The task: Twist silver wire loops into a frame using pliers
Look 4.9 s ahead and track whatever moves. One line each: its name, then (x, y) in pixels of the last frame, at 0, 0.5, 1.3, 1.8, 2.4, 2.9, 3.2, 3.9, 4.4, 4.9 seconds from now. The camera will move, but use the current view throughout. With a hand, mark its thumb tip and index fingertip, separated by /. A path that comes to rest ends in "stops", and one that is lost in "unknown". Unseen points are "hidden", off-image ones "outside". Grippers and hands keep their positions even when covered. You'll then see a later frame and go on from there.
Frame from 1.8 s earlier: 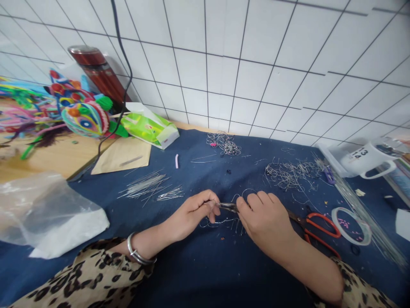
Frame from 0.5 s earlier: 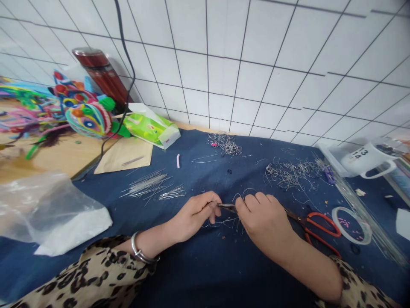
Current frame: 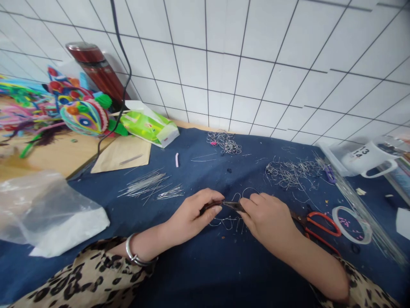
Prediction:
left hand: (219, 207)/(225, 201) (216, 203)/(220, 206) (217, 202)/(218, 209) (217, 202)/(217, 210) (216, 201)/(220, 208) (215, 200)/(217, 207) (215, 200)/(215, 207) (216, 202)/(218, 209) (216, 204)/(219, 211) (216, 205)/(220, 213)
right hand: (243, 209)/(246, 209) (241, 212)/(241, 208) (239, 215)/(243, 215) (240, 215)/(244, 216) (240, 213)/(242, 212) (240, 213)/(242, 212) (239, 214)/(241, 213) (238, 215)/(241, 215) (240, 214)/(239, 211) (239, 216)/(241, 217)

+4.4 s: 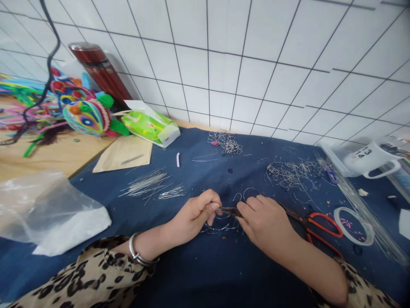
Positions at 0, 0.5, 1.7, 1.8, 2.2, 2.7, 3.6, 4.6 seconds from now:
yellow-handled pliers: (236, 211) (237, 213) (239, 211) (239, 212) (241, 212) (241, 212) (252, 245) (247, 175)
flower-shaped silver wire frame: (217, 219) (217, 220) (216, 219) (216, 219) (218, 220) (220, 219) (223, 214) (240, 135)
left hand: (217, 204)/(220, 212) (217, 205)/(221, 213) (217, 204)/(222, 208) (216, 205)/(222, 209) (216, 207)/(223, 212) (217, 211)/(225, 215) (213, 203)/(215, 202) (221, 127)/(222, 128)
right hand: (241, 215)/(240, 211) (240, 217)/(242, 217) (243, 214)/(245, 214) (243, 215)/(245, 213) (245, 214)/(246, 212) (246, 215)/(246, 213) (252, 226)/(236, 249) (252, 162)/(228, 187)

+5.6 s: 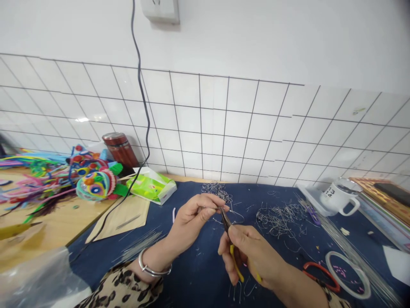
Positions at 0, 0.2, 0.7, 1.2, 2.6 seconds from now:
yellow-handled pliers: (231, 237) (232, 238) (231, 236) (256, 283) (255, 287)
flower-shaped silver wire frame: (225, 212) (225, 212) (224, 217) (206, 274) (206, 278)
left hand: (213, 210)/(215, 211) (213, 209)/(215, 210) (215, 208)/(217, 210) (211, 245)/(210, 249) (204, 259)/(210, 250)
right hand: (230, 227)/(221, 253) (232, 225)/(224, 254) (230, 225)/(227, 253) (252, 272)/(254, 304) (250, 277)/(250, 301)

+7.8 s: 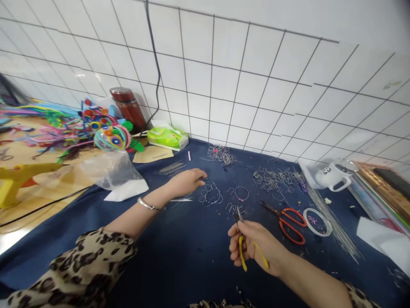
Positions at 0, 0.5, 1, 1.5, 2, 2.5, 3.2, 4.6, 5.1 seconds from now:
yellow-handled pliers: (242, 233) (235, 228) (247, 207) (243, 201) (243, 203) (240, 211) (245, 215) (246, 214) (247, 207)
flower-shaped silver wire frame: (211, 195) (212, 197) (215, 202) (215, 205) (215, 205) (216, 207) (221, 208) (220, 215) (216, 216)
small U-shaped silver wire loop: (230, 191) (230, 191) (230, 191) (230, 191) (230, 192) (230, 201) (231, 205) stops
left hand: (205, 183)/(208, 179) (213, 185)/(215, 186) (216, 192)/(217, 196) (215, 194)/(218, 198) (215, 194)/(218, 198) (215, 199)/(218, 199) (223, 204)/(228, 196) (224, 207)/(228, 209) (221, 207)/(224, 210)
right hand: (241, 220)/(232, 233) (236, 219)/(225, 226) (244, 203)/(238, 208) (239, 198)/(237, 205) (239, 201)/(236, 206) (239, 213)/(237, 219) (245, 217)/(245, 219) (246, 217)/(246, 224) (249, 209)/(251, 212)

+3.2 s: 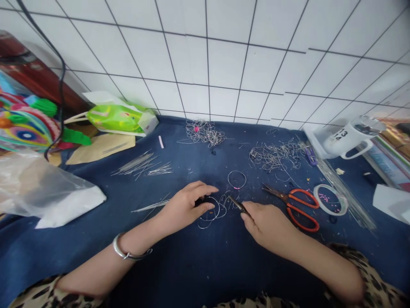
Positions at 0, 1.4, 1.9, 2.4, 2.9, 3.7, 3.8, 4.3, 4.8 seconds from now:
yellow-handled pliers: (244, 210) (246, 211) (246, 202) (244, 199) (245, 201) (236, 209) (236, 209) (234, 215) (234, 216)
flower-shaped silver wire frame: (209, 210) (210, 221) (205, 223) (204, 223) (205, 223) (209, 225) (208, 228) (207, 237) (205, 239)
left hand: (212, 204)/(219, 190) (214, 207)/(220, 209) (210, 208)/(215, 211) (210, 208)/(215, 211) (209, 208)/(214, 210) (212, 208)/(215, 211) (213, 210)/(215, 213) (215, 215)/(216, 219) (215, 214)/(215, 219)
right hand: (245, 215)/(245, 215) (246, 216)/(247, 223) (249, 204)/(252, 206) (245, 202)/(248, 202) (248, 203)/(251, 204) (235, 213)/(231, 218) (235, 215)/(229, 218) (232, 223)/(229, 227) (233, 223)/(230, 226)

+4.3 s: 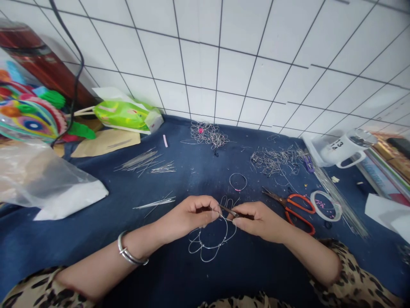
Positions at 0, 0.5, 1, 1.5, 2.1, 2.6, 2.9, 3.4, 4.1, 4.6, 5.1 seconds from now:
flower-shaped silver wire frame: (211, 234) (210, 237) (212, 229) (213, 228) (214, 228) (213, 232) (212, 233) (213, 235) (214, 235) (219, 227) (219, 227)
left hand: (219, 214)/(220, 218) (219, 213)/(218, 218) (214, 208)/(213, 215) (209, 209)/(210, 217) (218, 206)/(215, 215) (218, 206)/(214, 216) (219, 207)/(215, 217) (218, 209)/(222, 216) stops
right hand: (235, 222)/(231, 226) (236, 222)/(232, 226) (240, 218)/(237, 215) (235, 220)/(234, 217) (240, 213)/(239, 216) (238, 218)/(237, 219) (237, 218)/(238, 223) (236, 219)/(238, 224) (236, 218)/(235, 222) stops

